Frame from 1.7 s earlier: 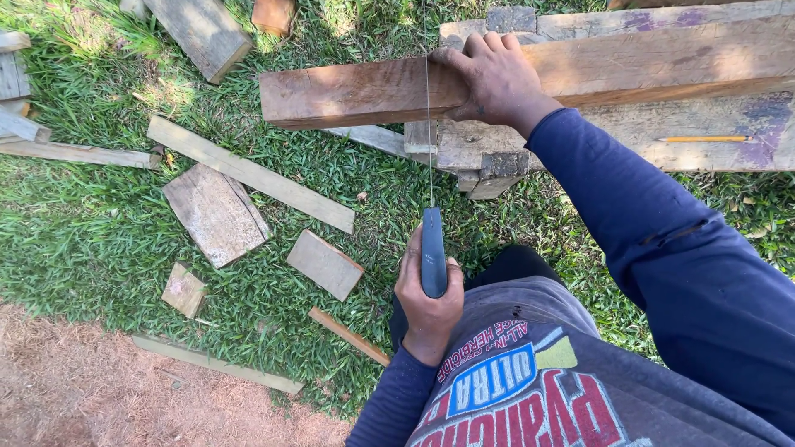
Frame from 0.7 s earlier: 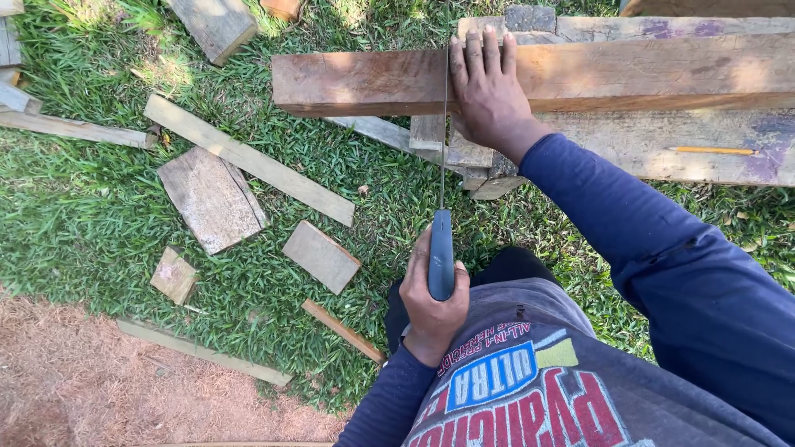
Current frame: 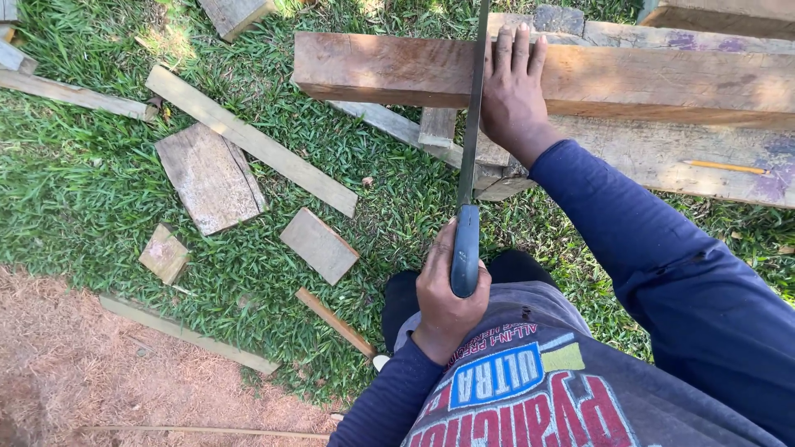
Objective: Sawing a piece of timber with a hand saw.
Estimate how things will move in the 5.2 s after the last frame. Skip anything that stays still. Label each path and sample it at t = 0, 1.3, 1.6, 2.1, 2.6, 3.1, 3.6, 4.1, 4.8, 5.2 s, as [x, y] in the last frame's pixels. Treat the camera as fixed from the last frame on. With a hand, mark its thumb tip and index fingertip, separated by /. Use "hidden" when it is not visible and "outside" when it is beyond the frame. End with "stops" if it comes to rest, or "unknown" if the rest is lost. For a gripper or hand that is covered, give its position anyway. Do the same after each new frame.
hand saw with blue-grey handle: [467, 180] [472, 158] [466, 122] [460, 129] [466, 136] [467, 139] [467, 144] [468, 145] [468, 150] [473, 104]
long reddish-brown timber beam: [565, 79] [580, 72] [582, 76] [586, 72] [579, 71] stops
left hand: [478, 263]/[450, 219] [477, 239]/[455, 198] [472, 211]/[448, 168] [466, 215]/[444, 176] [473, 222]/[448, 180] [482, 229]/[452, 185] [482, 237]/[451, 192] [480, 236]/[450, 191] [477, 235]/[450, 190] [483, 195]/[456, 148]
right hand: [479, 98]/[492, 35] [479, 92]/[490, 31] [474, 103]/[489, 32] [476, 103]/[491, 23] [482, 33]/[492, 34] [482, 57]/[488, 37] [486, 60]/[490, 37] [486, 60]/[492, 38] [483, 47]/[492, 39] [483, 57]/[492, 37]

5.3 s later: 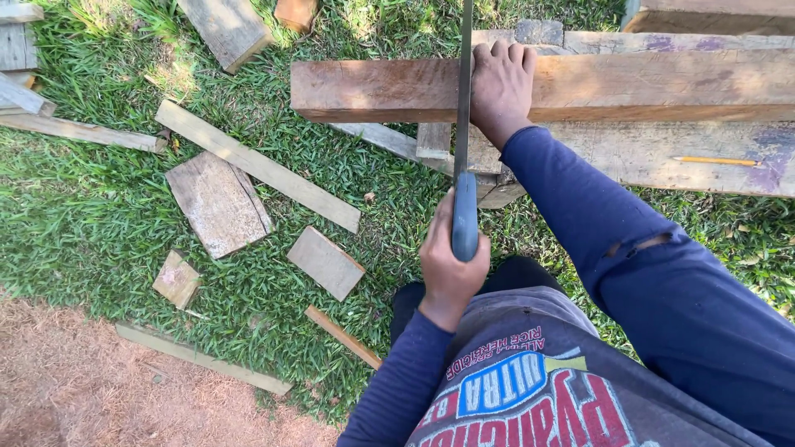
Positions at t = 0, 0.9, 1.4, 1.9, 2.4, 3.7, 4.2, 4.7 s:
hand saw with blue-grey handle: [462, 147] [447, 139] [438, 146] [434, 128] [438, 150] [453, 177] stops
long reddish-brown timber beam: [564, 87] [576, 79] [570, 62] [574, 60] [576, 74] [589, 111] stops
left hand: [476, 229]/[447, 187] [456, 223]/[430, 186] [448, 234]/[423, 198] [444, 212]/[419, 176] [448, 237]/[423, 200] [456, 264]/[434, 226] stops
right hand: [472, 78]/[479, 59] [467, 117]/[498, 42] [481, 85]/[489, 21] [572, 72]/[592, 35] [580, 92]/[590, 53] [564, 145]/[575, 79] [564, 146]/[575, 79] [566, 136]/[577, 75]

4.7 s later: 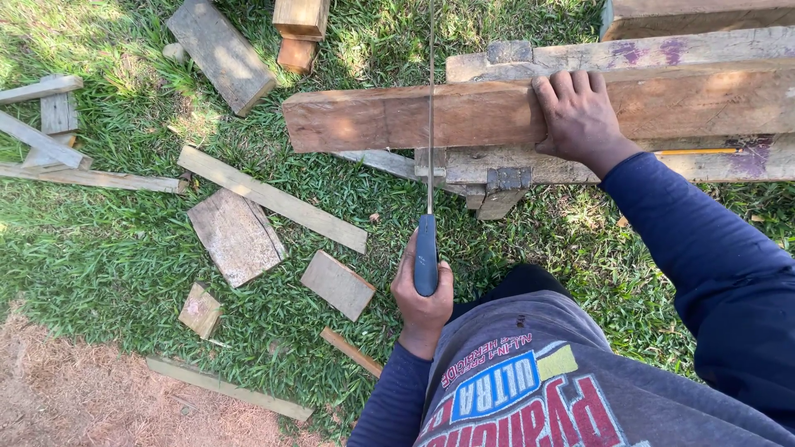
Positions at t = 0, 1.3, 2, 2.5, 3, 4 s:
hand saw with blue-grey handle: [430, 184] [430, 138] [432, 166] [431, 138] [423, 142] [427, 188]
long reddish-brown timber beam: [556, 110] [554, 94] [552, 96] [555, 96] [555, 97] [549, 94]
left hand: [442, 262]/[417, 228] [446, 216]/[421, 179] [447, 247]/[422, 211] [442, 216]/[418, 180] [435, 221]/[410, 185] [440, 268]/[413, 231]
right hand: [541, 138]/[539, 81] [435, 70]/[443, 75] [442, 77]/[447, 72] [438, 74]/[447, 73] [439, 67]/[447, 74] [438, 64]/[446, 70]

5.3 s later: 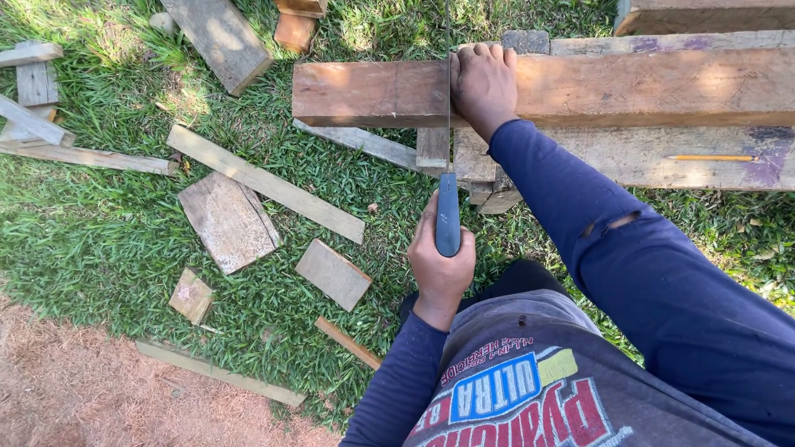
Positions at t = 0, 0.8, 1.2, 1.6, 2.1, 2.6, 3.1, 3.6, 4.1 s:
hand saw with blue-grey handle: [448, 147] [449, 130] [448, 117] [400, 166] [397, 190] [421, 193] [427, 189] [441, 185] [445, 173]
long reddish-brown timber beam: [566, 91] [564, 88] [568, 89] [579, 90] [577, 94] [560, 80] [573, 86] [577, 104] [579, 93]
left hand: [460, 228]/[435, 188] [459, 210]/[434, 170] [454, 188]/[431, 153] [422, 247]/[395, 220] [421, 286]/[395, 262] [437, 281]/[408, 250] [440, 282]/[411, 248] [448, 272]/[425, 236] [452, 258]/[429, 223]
right hand: [452, 54]/[463, 63] [452, 53]/[463, 61] [454, 53]/[464, 61] [517, 142]/[523, 53] [555, 127]/[530, 66] [552, 80]/[557, 48] [543, 123]/[566, 60] [539, 143]/[563, 86] [539, 130]/[564, 69]

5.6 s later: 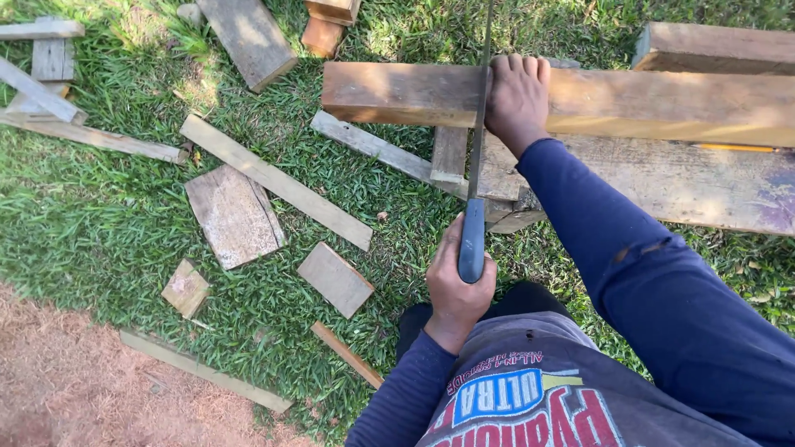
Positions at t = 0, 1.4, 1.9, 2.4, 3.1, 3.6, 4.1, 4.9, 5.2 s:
hand saw with blue-grey handle: [476, 169] [467, 212] [468, 191] [473, 189] [472, 168] [472, 170] [476, 165] [477, 173] [449, 189]
long reddish-brown timber beam: [584, 102] [596, 135] [593, 124] [596, 122] [595, 113] [593, 117] [595, 114] [594, 105] [591, 124]
left hand: [482, 254]/[457, 213] [468, 295]/[446, 261] [468, 284]/[445, 248] [471, 282]/[451, 245] [464, 261]/[447, 223] [466, 264]/[448, 223] [473, 259]/[455, 218] [473, 266]/[455, 225] [455, 284]/[432, 251]
right hand: [487, 73]/[492, 68] [500, 95]/[510, 92] [498, 84]/[504, 85] [496, 83]/[505, 87] [494, 70]/[503, 81] [496, 70]/[505, 82] [494, 68]/[502, 82] [499, 70]/[507, 79] [502, 94]/[509, 96]

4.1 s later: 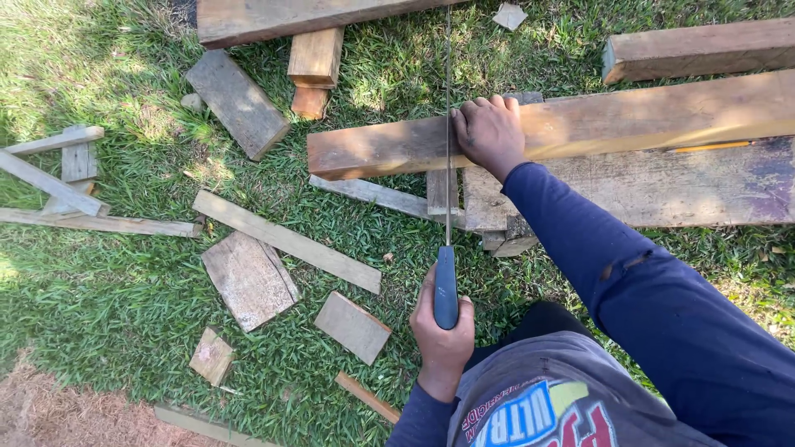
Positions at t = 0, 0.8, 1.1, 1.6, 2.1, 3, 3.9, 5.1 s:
hand saw with blue-grey handle: [448, 206] [451, 213] [429, 231] [406, 208] [375, 160] [359, 143] [340, 137] [377, 143]
long reddish-brown timber beam: [571, 127] [570, 120] [571, 137] [577, 150] [572, 111] [564, 127] stops
left hand: [461, 297]/[437, 259] [463, 303]/[438, 266] [450, 323]/[422, 294] [432, 300]/[407, 278] [394, 238]/[366, 217] [356, 213]/[347, 205] [322, 189]/[318, 183] [371, 197]/[367, 197]
right hand: [454, 112]/[465, 121] [459, 113]/[469, 118] [464, 135]/[472, 135] [452, 199]/[461, 147] [443, 157]/[453, 106] [681, 159]/[691, 147] [681, 158]/[686, 152] [692, 157]/[699, 157]

